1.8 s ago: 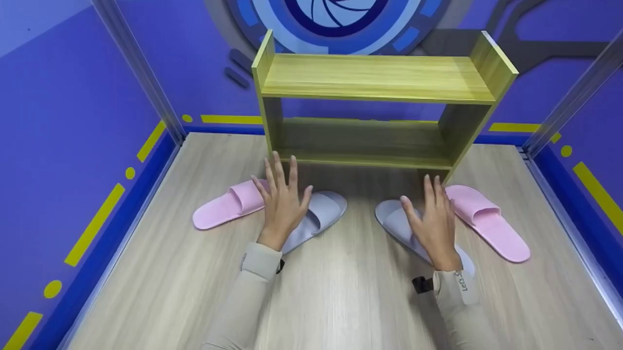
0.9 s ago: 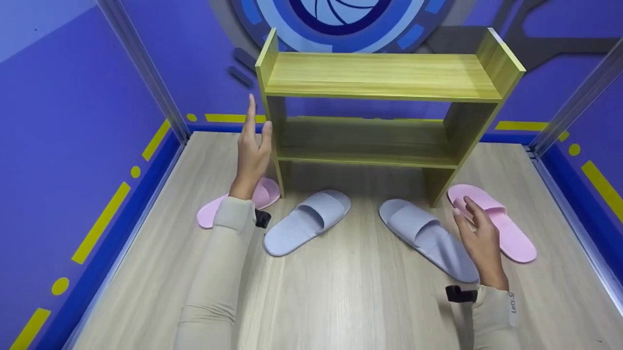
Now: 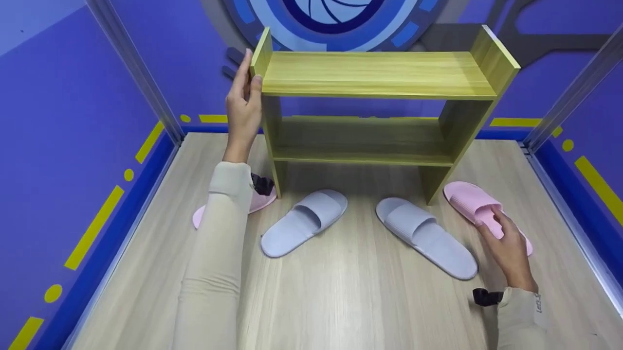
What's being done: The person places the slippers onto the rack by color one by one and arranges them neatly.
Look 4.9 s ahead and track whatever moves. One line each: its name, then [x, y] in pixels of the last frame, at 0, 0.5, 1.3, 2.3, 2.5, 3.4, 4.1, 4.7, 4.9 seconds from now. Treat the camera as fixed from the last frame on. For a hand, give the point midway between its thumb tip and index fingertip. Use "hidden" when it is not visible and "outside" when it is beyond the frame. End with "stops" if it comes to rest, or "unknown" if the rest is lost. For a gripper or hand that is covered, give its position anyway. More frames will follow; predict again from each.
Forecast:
pink slipper: [488, 218] [488, 218] [488, 218] [489, 217] [489, 218] [495, 220] [489, 216] [477, 198] [471, 185]
right hand: [488, 218] [497, 216] [507, 234] [504, 232] [505, 233] [517, 234] [513, 230] [506, 212] [502, 200]

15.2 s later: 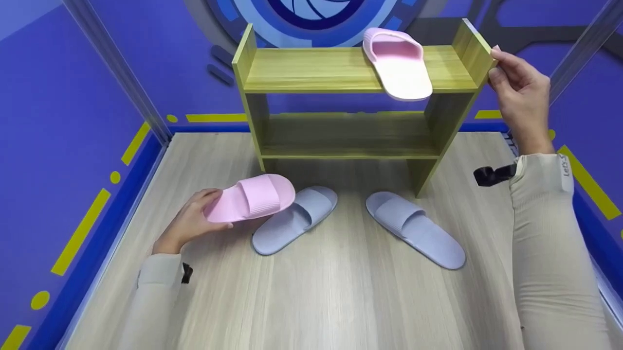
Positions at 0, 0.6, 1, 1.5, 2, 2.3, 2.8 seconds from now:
pink slipper: [247, 199] [261, 184] [271, 175] [281, 162] [291, 151] [296, 138] [304, 118]
left hand: [232, 213] [242, 199] [249, 189] [259, 177] [267, 165] [270, 154] [276, 138]

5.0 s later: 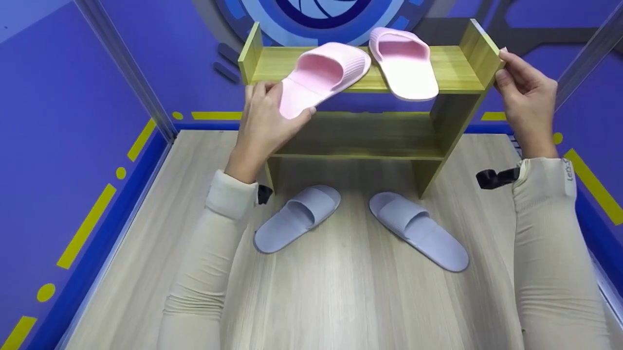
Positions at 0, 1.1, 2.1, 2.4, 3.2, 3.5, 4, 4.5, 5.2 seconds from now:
pink slipper: [322, 79] [320, 76] [326, 73] [327, 72] [337, 66] [340, 63] stops
left hand: [303, 101] [307, 100] [319, 98] [318, 98] [332, 93] [337, 91] [342, 88] [339, 90] [315, 149]

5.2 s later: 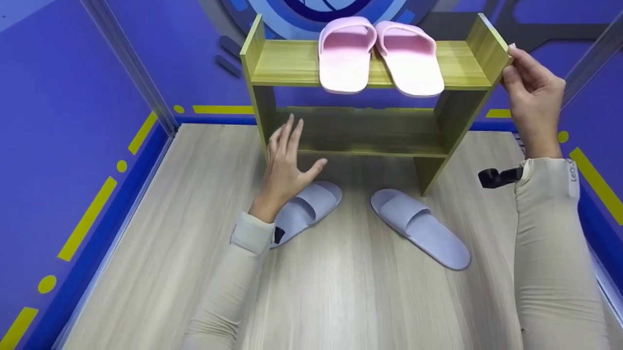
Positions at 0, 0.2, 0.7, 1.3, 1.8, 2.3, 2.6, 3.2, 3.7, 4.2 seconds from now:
gray slipper: [300, 215] [300, 215] [300, 215] [300, 215] [300, 215] [299, 213] [301, 212] [306, 208] [316, 205] [323, 192]
left hand: [317, 145] [312, 174] [302, 205] [298, 219] [293, 223] [290, 225] [291, 225] [291, 221] [297, 218] [302, 209]

